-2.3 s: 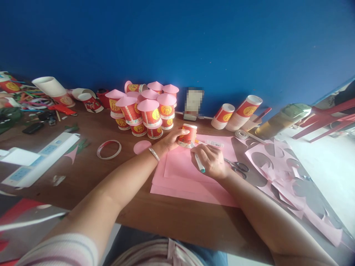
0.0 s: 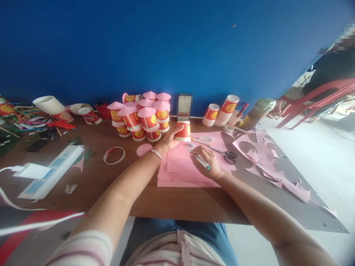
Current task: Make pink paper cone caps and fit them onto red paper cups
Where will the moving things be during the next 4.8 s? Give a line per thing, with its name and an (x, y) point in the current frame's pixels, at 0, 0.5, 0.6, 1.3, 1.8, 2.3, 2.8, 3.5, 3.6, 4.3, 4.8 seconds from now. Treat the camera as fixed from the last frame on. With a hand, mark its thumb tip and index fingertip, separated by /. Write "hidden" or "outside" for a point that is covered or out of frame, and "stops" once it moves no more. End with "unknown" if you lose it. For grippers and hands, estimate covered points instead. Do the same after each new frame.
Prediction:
red paper cup with gold emblem: (184, 132) (184, 138) (184, 138) (188, 139) (189, 139) (190, 140) (190, 140) (190, 140) (190, 140) stops
white craft knife with teal end: (201, 161) (208, 159) (210, 159) (201, 155) (202, 155) (207, 162) stops
right hand: (193, 156)/(190, 157) (198, 153)/(196, 152) (199, 152)/(197, 153) (195, 151)/(192, 150) (196, 151)/(192, 147) (199, 154)/(195, 153) (198, 154)/(196, 155) stops

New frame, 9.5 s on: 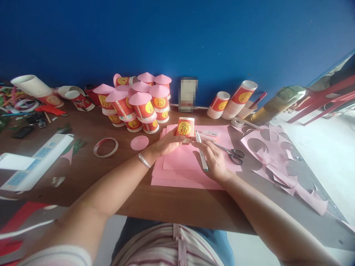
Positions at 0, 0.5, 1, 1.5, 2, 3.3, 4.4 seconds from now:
red paper cup with gold emblem: (186, 129) (185, 129) (183, 128) (183, 130) (187, 147) (187, 150) (187, 150)
white craft knife with teal end: (202, 154) (201, 155) (203, 147) (208, 138) (206, 133) (197, 133) (194, 134)
left hand: (187, 138)/(191, 132) (184, 133)/(189, 129) (180, 132)/(188, 127) (182, 137)/(187, 130) (187, 143)/(196, 135) (190, 135)/(187, 132) (183, 139)/(186, 137)
right hand: (196, 152)/(190, 143) (195, 153)/(191, 144) (192, 152)/(196, 134) (199, 146)/(202, 128) (205, 137)/(204, 134) (204, 138)/(200, 137) (203, 140)/(200, 139)

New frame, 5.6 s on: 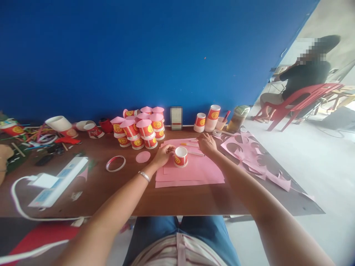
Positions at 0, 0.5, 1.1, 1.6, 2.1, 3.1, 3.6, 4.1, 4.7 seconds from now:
small white glue tube: hidden (192, 133) (185, 143) (190, 140) (186, 143) (185, 142) (181, 143) stops
left hand: (175, 152)/(175, 150) (174, 147)/(173, 145) (182, 144)/(182, 143) (179, 146)/(179, 145) (175, 149)/(177, 149) (180, 146)/(179, 143) stops
right hand: (199, 142)/(196, 142) (193, 137)/(191, 136) (186, 140)/(185, 142) (191, 138)/(191, 138) (189, 139)/(188, 142) (188, 141)/(187, 143) (184, 143)/(184, 145) (187, 141)/(186, 147) (187, 141)/(187, 147)

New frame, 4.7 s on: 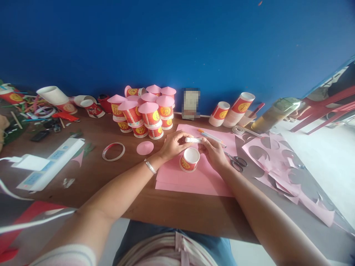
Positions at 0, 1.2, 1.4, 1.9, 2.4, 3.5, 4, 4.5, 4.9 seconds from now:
red paper cup with gold emblem: (190, 159) (192, 152) (191, 146) (190, 146) (189, 145) (192, 150) stops
small white glue tube: (194, 140) (211, 137) (211, 138) (211, 140) (212, 140) (212, 140) (214, 138) (211, 137) (206, 133)
left hand: (192, 142)/(191, 139) (197, 163)/(195, 153) (196, 157)/(192, 146) (194, 156)/(190, 143) (194, 156)/(190, 143) (197, 161)/(191, 150) stops
right hand: (202, 138)/(199, 144) (219, 129)/(216, 136) (215, 133)/(215, 138) (204, 140)/(206, 140) (204, 139)/(206, 141) (202, 140)/(208, 144) (203, 138)/(209, 143) (200, 136)/(208, 143) (195, 134)/(205, 140)

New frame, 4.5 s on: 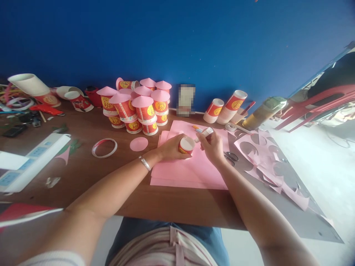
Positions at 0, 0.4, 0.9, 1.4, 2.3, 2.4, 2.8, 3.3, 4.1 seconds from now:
small white glue tube: (206, 133) (201, 129) (197, 128) (197, 127) (205, 126) (208, 130) (210, 137) (206, 142) (208, 142)
right hand: (195, 132)/(203, 139) (190, 130)/(200, 136) (186, 129)/(200, 134) (187, 127)/(200, 132) (195, 125)/(200, 128) (200, 129)/(202, 132) (204, 136)/(204, 138) (199, 142)/(201, 141) (199, 143)/(202, 143)

